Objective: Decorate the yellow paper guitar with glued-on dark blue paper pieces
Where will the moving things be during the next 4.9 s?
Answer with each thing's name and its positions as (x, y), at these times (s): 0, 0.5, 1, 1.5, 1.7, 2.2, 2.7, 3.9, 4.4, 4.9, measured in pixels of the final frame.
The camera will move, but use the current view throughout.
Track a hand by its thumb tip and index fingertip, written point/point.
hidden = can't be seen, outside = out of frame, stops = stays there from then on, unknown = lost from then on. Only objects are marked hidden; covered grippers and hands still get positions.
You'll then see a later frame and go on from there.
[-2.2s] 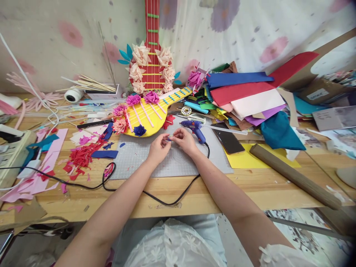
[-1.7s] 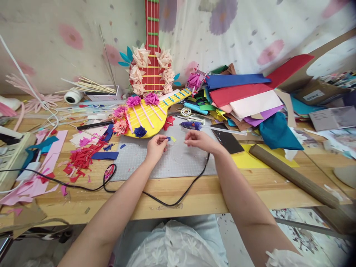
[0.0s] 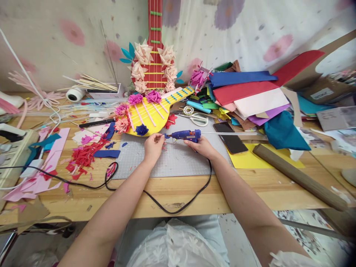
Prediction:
blue hot glue gun: (187, 136) (188, 135) (196, 129) stops
small dark blue paper petal: (166, 136) (167, 136) (170, 136) (145, 119) (127, 118) (136, 134) hidden hidden hidden hidden
left hand: (164, 136)/(164, 136) (166, 136)/(165, 137) (169, 138)/(168, 138) (144, 121)/(142, 120) (128, 120)/(126, 118) (135, 136)/(132, 135) (138, 135)/(136, 135) (126, 125)/(134, 131) (169, 143)/(170, 140) (167, 138)/(167, 137)
right hand: (183, 141)/(185, 143) (184, 141)/(186, 143) (190, 132)/(191, 138) (192, 129)/(199, 129) (197, 130)/(207, 135) (194, 133)/(201, 139) (195, 133)/(201, 139) (200, 131)/(204, 138) (210, 132)/(213, 135) (210, 131)/(212, 134)

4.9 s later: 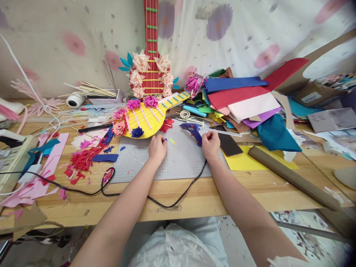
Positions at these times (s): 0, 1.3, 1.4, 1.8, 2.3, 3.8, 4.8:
blue hot glue gun: (193, 130) (193, 129) (193, 129) (193, 129) (193, 129) (193, 129) (186, 138)
right hand: (206, 134)/(208, 137) (197, 136)/(201, 132) (196, 136)/(200, 132) (193, 138)/(197, 143) (171, 140)/(170, 134) (188, 134)/(193, 138) (183, 144)/(184, 143)

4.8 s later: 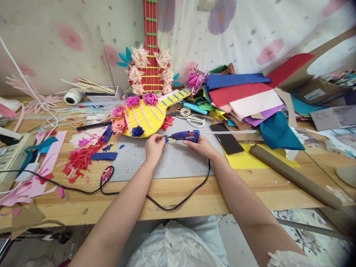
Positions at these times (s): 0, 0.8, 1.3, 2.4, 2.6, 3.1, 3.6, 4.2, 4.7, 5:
blue hot glue gun: (186, 136) (194, 128) stops
right hand: (183, 142)/(183, 141) (187, 132)/(189, 134) (228, 140)/(226, 133) (238, 145)/(233, 141) (235, 143)/(229, 137) (236, 146)/(231, 137) (233, 145)/(228, 138) (236, 146)/(229, 141) (242, 144)/(244, 138) (239, 146)/(241, 144)

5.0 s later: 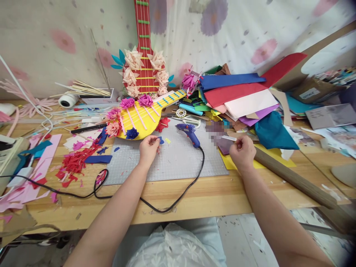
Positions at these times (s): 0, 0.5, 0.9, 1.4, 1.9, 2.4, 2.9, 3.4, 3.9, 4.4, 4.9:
small dark blue paper petal: (161, 139) (163, 136) (164, 132) (163, 131) (162, 134) (163, 139) (161, 135) (167, 137) (173, 143) (235, 145) (215, 145)
smartphone: (222, 140) (222, 140) (222, 140) (222, 140) (222, 140) (222, 140) (222, 140) (222, 140) (222, 140) (222, 141) (216, 135)
left hand: (161, 139)/(158, 138) (162, 136)/(161, 135) (165, 134)/(164, 133) (163, 133)/(162, 133) (163, 135)/(161, 136) (162, 138)/(159, 140) (154, 136)/(154, 136) (152, 135)/(152, 137) (159, 146)/(161, 142) (156, 146)/(158, 141) (156, 146)/(158, 142)
right hand: (235, 147)/(236, 145) (184, 146)/(182, 144) (164, 133)/(166, 134) (162, 133)/(165, 134) (161, 135)/(164, 137) (161, 139)/(165, 139) (159, 135)/(163, 136) (167, 138)/(168, 138) (174, 144)/(176, 143) (235, 146)/(239, 145) (221, 138)/(226, 136)

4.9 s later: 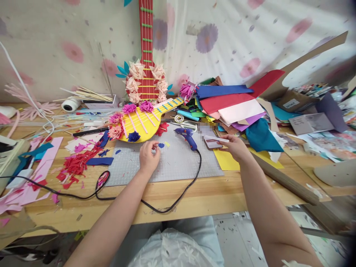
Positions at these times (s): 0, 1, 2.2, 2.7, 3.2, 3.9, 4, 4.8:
small dark blue paper petal: (211, 147) (171, 146) hidden hidden hidden hidden hidden hidden
left hand: (156, 148)/(159, 144) (131, 132)/(128, 124) (136, 136)/(131, 120) (137, 136)/(132, 121) (136, 136)/(132, 121) (135, 136)/(131, 122) (135, 138)/(130, 123) (137, 143)/(134, 125)
right hand: (217, 141)/(221, 139) (172, 147)/(172, 143) (143, 142)/(143, 134) unknown

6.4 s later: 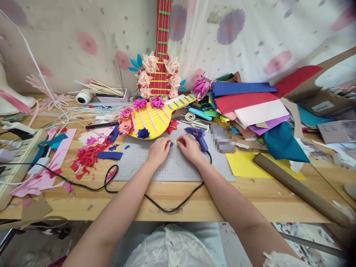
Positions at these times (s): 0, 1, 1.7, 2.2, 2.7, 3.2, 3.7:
blue hot glue gun: (197, 134) (197, 134) (197, 134) (197, 133) (190, 141) (188, 142) (187, 142)
right hand: (178, 142)/(177, 141) (178, 144)/(177, 138) (178, 146)/(177, 145) (195, 139)/(201, 139) (186, 145)/(189, 149) (184, 146)/(186, 148) (183, 146)/(185, 148)

